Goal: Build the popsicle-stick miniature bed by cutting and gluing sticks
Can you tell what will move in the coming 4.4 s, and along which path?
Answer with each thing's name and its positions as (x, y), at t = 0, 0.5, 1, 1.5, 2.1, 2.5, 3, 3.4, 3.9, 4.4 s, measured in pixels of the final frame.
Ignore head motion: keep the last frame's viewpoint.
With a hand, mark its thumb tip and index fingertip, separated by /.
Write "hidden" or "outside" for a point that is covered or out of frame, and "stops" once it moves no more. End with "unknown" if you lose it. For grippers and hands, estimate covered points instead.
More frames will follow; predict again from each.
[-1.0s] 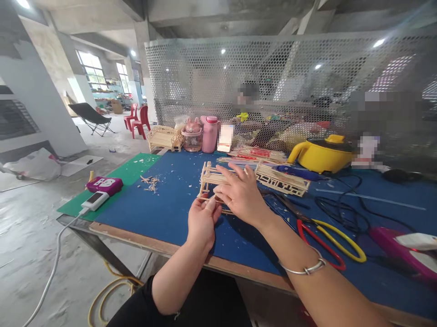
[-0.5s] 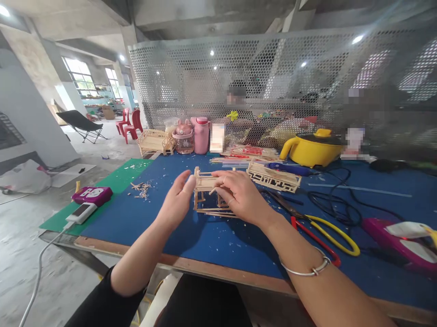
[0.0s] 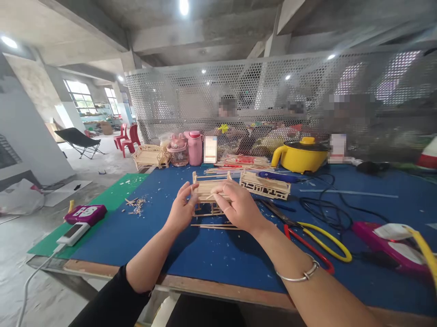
blue hot glue gun: (279, 176) (279, 176) (270, 174) (250, 189) (222, 209) (222, 208) (228, 206) (279, 177) (266, 173) (276, 176)
short wooden stick piece: hidden (192, 222) (186, 220) (184, 221) (183, 221) (183, 220) (183, 220) (188, 222) (191, 223) (194, 229)
left hand: (197, 193)/(197, 183) (191, 222)/(193, 222) (186, 221)/(190, 224) (184, 223)/(188, 223) (182, 222)/(186, 223) (182, 222)/(186, 222) (183, 221)/(186, 222) (187, 224)/(189, 224) (191, 227)/(191, 230) (194, 232)/(195, 234)
right hand: (217, 194)/(213, 196) (218, 204)/(211, 195) (265, 182)/(267, 176) unknown

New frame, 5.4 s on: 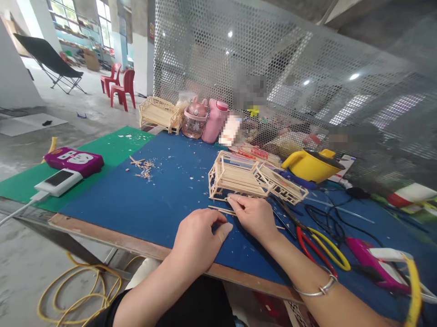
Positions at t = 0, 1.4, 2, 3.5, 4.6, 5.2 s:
miniature wooden stick bed: (237, 180) (237, 180) (241, 180) (234, 188) (238, 195) (239, 194)
left hand: (228, 224)/(227, 224) (227, 221)/(228, 226) (224, 184)/(221, 187) (223, 199)/(216, 187) (228, 198)/(210, 187) (234, 202)/(220, 192)
right hand: (232, 199)/(227, 196) (232, 202)/(230, 197) (261, 182)/(259, 188) (242, 201)/(228, 200) (267, 188)/(264, 173) (270, 185)/(267, 172)

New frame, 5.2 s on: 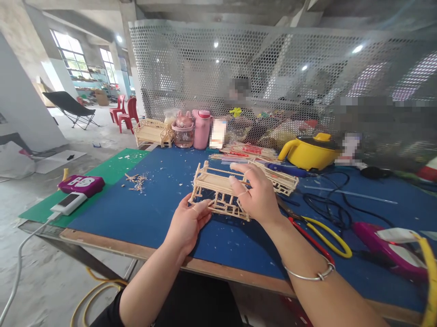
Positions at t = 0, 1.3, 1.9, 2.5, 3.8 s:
miniature wooden stick bed: (221, 192) (212, 188) (213, 190) (217, 187) (228, 192)
left hand: (209, 199)/(200, 192) (210, 201)/(196, 189) (198, 203)/(190, 195) (195, 207)/(187, 194) (219, 214)/(205, 189)
right hand: (234, 178)/(230, 167) (212, 199)/(204, 194) (213, 194)/(205, 195) (213, 185)/(209, 190) (231, 195)/(227, 203)

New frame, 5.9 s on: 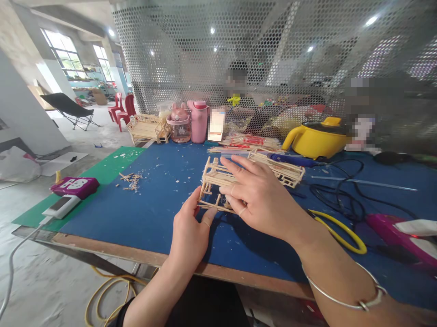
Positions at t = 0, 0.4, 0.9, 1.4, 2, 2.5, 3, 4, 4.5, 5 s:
miniature wooden stick bed: (225, 185) (224, 186) (224, 186) (227, 181) (226, 174) stops
left hand: (214, 207)/(202, 186) (213, 208)/(202, 186) (207, 208)/(195, 185) (202, 194)/(204, 190) (202, 193)/(203, 188) (199, 187)/(200, 202) (207, 196)/(202, 212) (194, 184)/(192, 180) stops
right hand: (230, 192)/(224, 194) (228, 193)/(224, 200) (236, 183)/(218, 176) (239, 174)/(229, 174) (243, 176)/(232, 152) (271, 195)/(269, 197) (251, 201)/(248, 205) (228, 202)/(217, 185) (224, 202)/(217, 184) (224, 203)/(216, 186)

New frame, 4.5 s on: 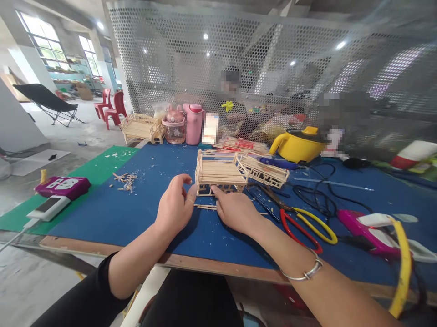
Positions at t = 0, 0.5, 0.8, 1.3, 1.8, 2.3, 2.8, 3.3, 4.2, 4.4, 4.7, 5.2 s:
blue hot glue gun: (279, 163) (279, 163) (279, 163) (279, 163) (279, 163) (276, 163) (282, 166) (263, 196) (236, 193) (235, 192) (236, 193) (240, 196)
left hand: (195, 186)/(192, 182) (194, 187)/(192, 181) (195, 186)/(192, 181) (195, 187)/(192, 182) (192, 171)/(188, 166) (201, 162)/(206, 155) (202, 163)/(207, 159) (204, 168)/(207, 158) stops
right hand: (219, 201)/(213, 185) (219, 202)/(212, 187) (219, 203)/(212, 187) (220, 204)/(211, 186) (274, 172)/(274, 161) (271, 171)/(268, 161) (275, 174)/(275, 168) (260, 205)/(256, 193) (233, 200)/(231, 185) (233, 199)/(230, 186) (234, 200)/(231, 186) (237, 204)/(234, 192)

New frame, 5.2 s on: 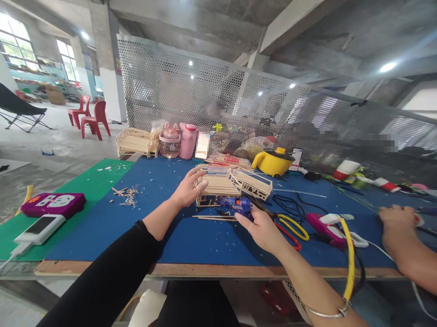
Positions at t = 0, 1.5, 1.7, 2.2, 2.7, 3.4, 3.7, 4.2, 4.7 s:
blue hot glue gun: (238, 205) (232, 209) (235, 208) (235, 203) (234, 203) (252, 206) (276, 179) (259, 173) (268, 177)
right hand: (237, 212)/(233, 203) (233, 215)/(228, 206) (235, 214)/(231, 206) (234, 210)/(231, 199) (234, 209)/(230, 197) (249, 214)/(243, 204) (274, 185)/(280, 175) (250, 175)/(254, 170) (246, 208)/(244, 210)

